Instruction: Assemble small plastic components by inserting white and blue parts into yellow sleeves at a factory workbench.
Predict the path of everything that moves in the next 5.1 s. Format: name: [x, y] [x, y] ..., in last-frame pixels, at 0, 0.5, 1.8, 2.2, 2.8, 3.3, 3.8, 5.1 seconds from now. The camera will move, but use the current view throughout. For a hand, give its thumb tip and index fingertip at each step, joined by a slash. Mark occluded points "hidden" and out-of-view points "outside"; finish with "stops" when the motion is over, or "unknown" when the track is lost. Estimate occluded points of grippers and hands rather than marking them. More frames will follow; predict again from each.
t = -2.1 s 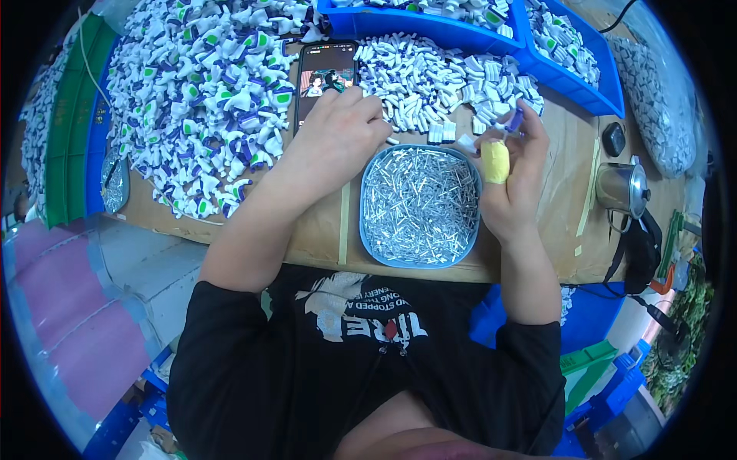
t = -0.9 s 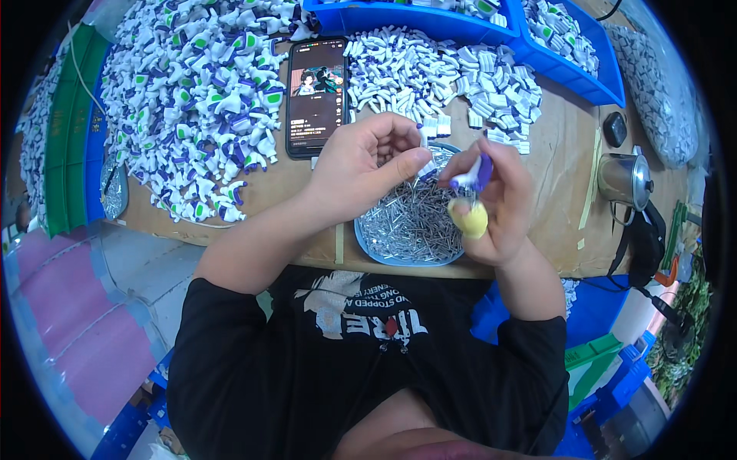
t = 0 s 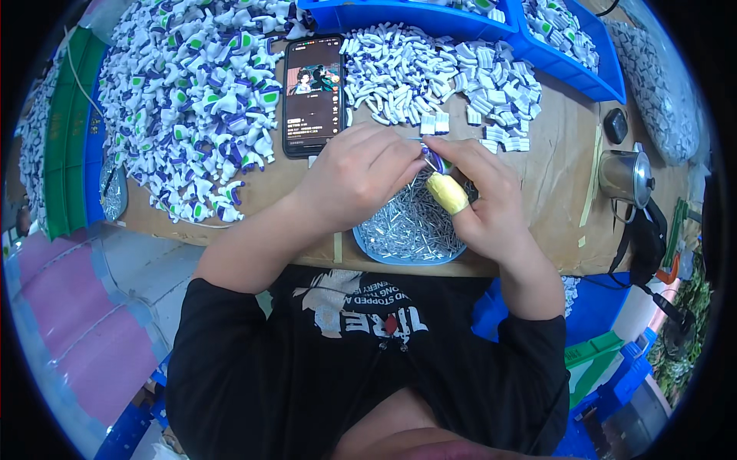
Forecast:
white, purple and green toy palm piece: [434, 160] [439, 162] [462, 158] [464, 151] [446, 166] [450, 168] [442, 181] [437, 227]
white ribbed toy finger block: hidden hidden [424, 174] [423, 144] [422, 144] [441, 165] [433, 177] [420, 228]
small white toy finger: hidden hidden [446, 147] [454, 151] [439, 173] [444, 180] hidden hidden
left hand: [416, 165]/[414, 152] [425, 170]/[423, 150] [424, 174]/[437, 148] [413, 153]/[415, 131] [411, 155]/[413, 133] [412, 180]/[425, 167] [424, 176]/[435, 161] [425, 226]/[415, 222]
right hand: [446, 184]/[430, 141] [443, 185]/[431, 143] [454, 175]/[458, 136] [469, 167]/[467, 138] [455, 180]/[449, 155] [443, 190]/[431, 135] [430, 198]/[428, 158] [423, 253]/[423, 211]

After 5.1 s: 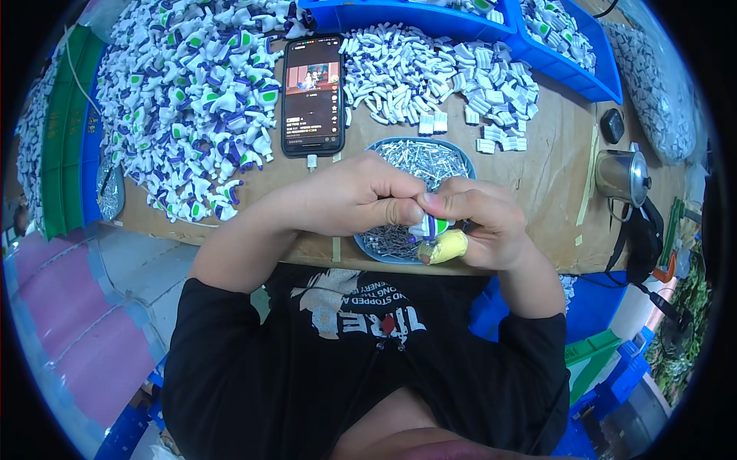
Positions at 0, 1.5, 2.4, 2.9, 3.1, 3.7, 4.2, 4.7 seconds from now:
white, purple and green toy palm piece: [436, 225] [437, 172] [564, 103] hidden hidden hidden [516, 118] hidden
white ribbed toy finger block: [419, 227] [416, 165] [566, 82] hidden hidden hidden hidden hidden
white, purple and green toy palm piece: hidden hidden hidden hidden hidden [446, 169] [446, 169] [422, 119]
left hand: [424, 224]/[414, 220] [413, 168]/[405, 171] [245, 70]/[235, 54] [238, 63]/[236, 58] [236, 53]/[235, 43] [428, 188]/[438, 178] [427, 184]/[434, 173] [398, 132]/[396, 120]
right hand: [422, 251]/[423, 209] [415, 201]/[433, 151] [570, 164]/[538, 89] [424, 231]/[395, 215] [488, 145]/[487, 117] [544, 111]/[548, 79] [546, 121]/[538, 86] [425, 227]/[401, 207]

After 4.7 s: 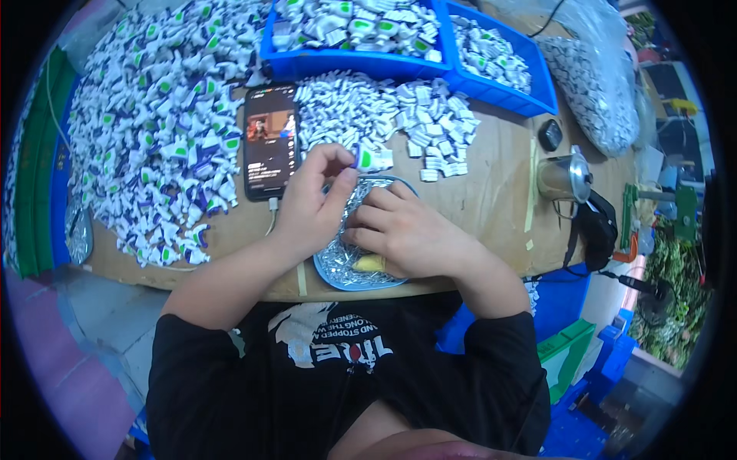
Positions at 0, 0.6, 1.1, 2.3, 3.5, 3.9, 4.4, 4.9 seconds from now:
white, purple and green toy palm piece: [371, 158] [377, 161] [381, 166] [435, 130] [380, 179] [384, 181] [394, 179] [399, 171]
white ribbed toy finger block: hidden hidden hidden [393, 164] [337, 179] [340, 190] [347, 190] [360, 194]
small white toy finger: hidden hidden hidden hidden [370, 167] [370, 174] [386, 174] [399, 177]
left hand: [350, 171]/[348, 160] [359, 176]/[358, 165] [369, 188]/[366, 173] [330, 158]/[331, 152] [363, 180]/[362, 171] [363, 189]/[361, 176] [363, 196]/[370, 174] [373, 207]/[389, 175]
right hand: [382, 254]/[358, 238] [372, 259]/[355, 250] [392, 194]/[388, 181] [418, 160]/[431, 117] [382, 204]/[375, 163] [384, 202]/[373, 167] [390, 197]/[388, 165] [392, 193]/[399, 170]

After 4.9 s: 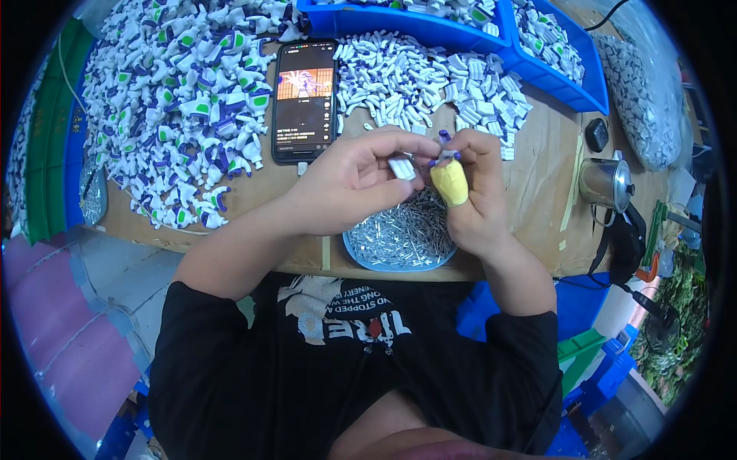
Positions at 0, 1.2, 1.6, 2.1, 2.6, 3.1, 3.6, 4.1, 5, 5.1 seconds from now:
white, purple and green toy palm piece: [447, 148] [438, 160] [446, 167] [429, 174] [433, 157] [423, 163] [424, 171] [420, 171] [430, 175] [429, 178]
white ribbed toy finger block: [402, 168] [423, 151] [429, 161] [410, 171] [406, 149] [399, 157] [401, 161] [396, 163] [409, 170] [411, 173]
small white toy finger: [446, 154] [429, 169] [431, 172] [416, 183] hidden hidden hidden hidden [405, 182] [406, 185]
left hand: [415, 184]/[436, 151] [371, 144]/[393, 124] [316, 88]/[301, 56] [418, 187]/[413, 163] [408, 166]/[416, 149] [402, 164]/[408, 155] [402, 177]/[406, 162] [402, 175]/[408, 167] [405, 152]/[413, 172] [406, 155]/[414, 173]
right hand: [437, 172]/[447, 147] [428, 181]/[428, 138] [431, 185]/[433, 144] [422, 190]/[414, 154] [427, 181]/[440, 143] [441, 178]/[432, 155] [428, 183]/[431, 156] [422, 185]/[424, 155] [416, 205]/[420, 140] [410, 207]/[419, 147]

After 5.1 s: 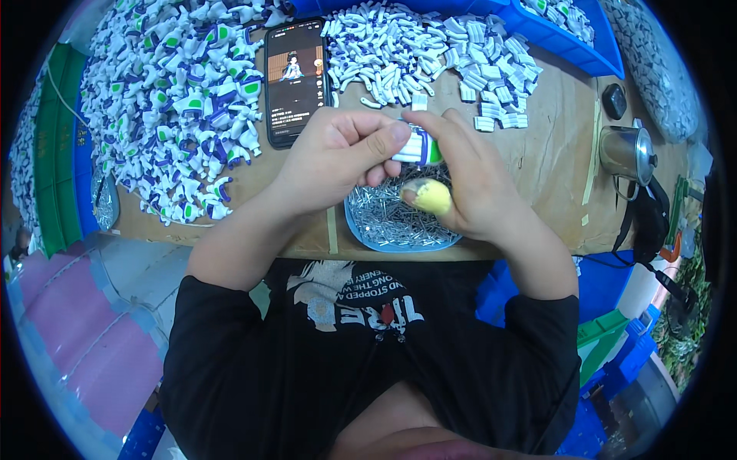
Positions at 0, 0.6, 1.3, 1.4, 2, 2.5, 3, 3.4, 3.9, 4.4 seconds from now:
white, purple and green toy palm piece: hidden hidden hidden hidden hidden [413, 111] [414, 118] [416, 127] [421, 123] [459, 62]
thin metal pin: hidden hidden hidden hidden hidden [430, 122] [415, 146] [419, 149] [424, 153] hidden
left hand: [402, 126]/[414, 146] [410, 145]/[415, 153] [239, 71]/[237, 50] [237, 75]/[238, 53] [237, 72]/[221, 68] [391, 126]/[393, 101] [404, 141]/[409, 120] [402, 152]/[405, 137] [405, 151]/[407, 137] [358, 110]/[358, 97]
right hand: [412, 183]/[414, 117] [402, 178]/[417, 126] [532, 202]/[509, 97] [431, 232]/[411, 189] [427, 219]/[404, 210] [433, 156]/[424, 141] [430, 163]/[429, 147] [411, 178]/[408, 108] [413, 183]/[415, 104] [453, 91]/[452, 57]

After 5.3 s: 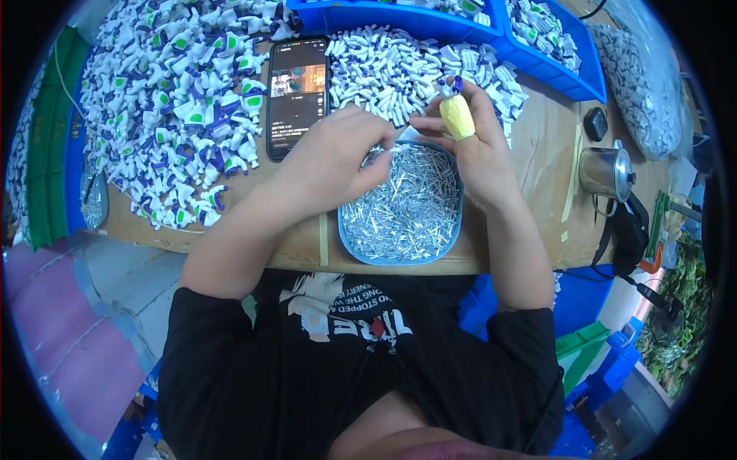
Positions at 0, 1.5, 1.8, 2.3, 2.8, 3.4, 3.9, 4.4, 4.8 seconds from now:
white, purple and green toy palm piece: [454, 85] [465, 145] [416, 141] [417, 143] [420, 147] [452, 120] [432, 145] [417, 152] [420, 150]
white ribbed toy finger block: [407, 135] [376, 153] [362, 150] [361, 153] [364, 164] [388, 146] [395, 132] [396, 142] [394, 143]
small white toy finger: hidden hidden [408, 129] [410, 133] [413, 138] [415, 142] [416, 146] [406, 161] [407, 159]
thin metal pin: hidden [463, 178] [442, 164] [415, 149] [417, 153] hidden hidden hidden hidden
left hand: [382, 155]/[382, 141] [380, 124]/[388, 122] [398, 146]/[400, 130] [398, 152]/[399, 135] [404, 155]/[402, 138] [395, 158]/[403, 127] [393, 144]/[400, 118] [395, 152]/[400, 130] [397, 156]/[400, 132]
right hand: [449, 107]/[452, 83] [457, 188]/[458, 103] [418, 165]/[406, 122] [418, 171]/[410, 128] [423, 173]/[407, 131] [449, 157]/[434, 125] [432, 165]/[428, 130] [419, 174]/[416, 151] [416, 175]/[419, 136]

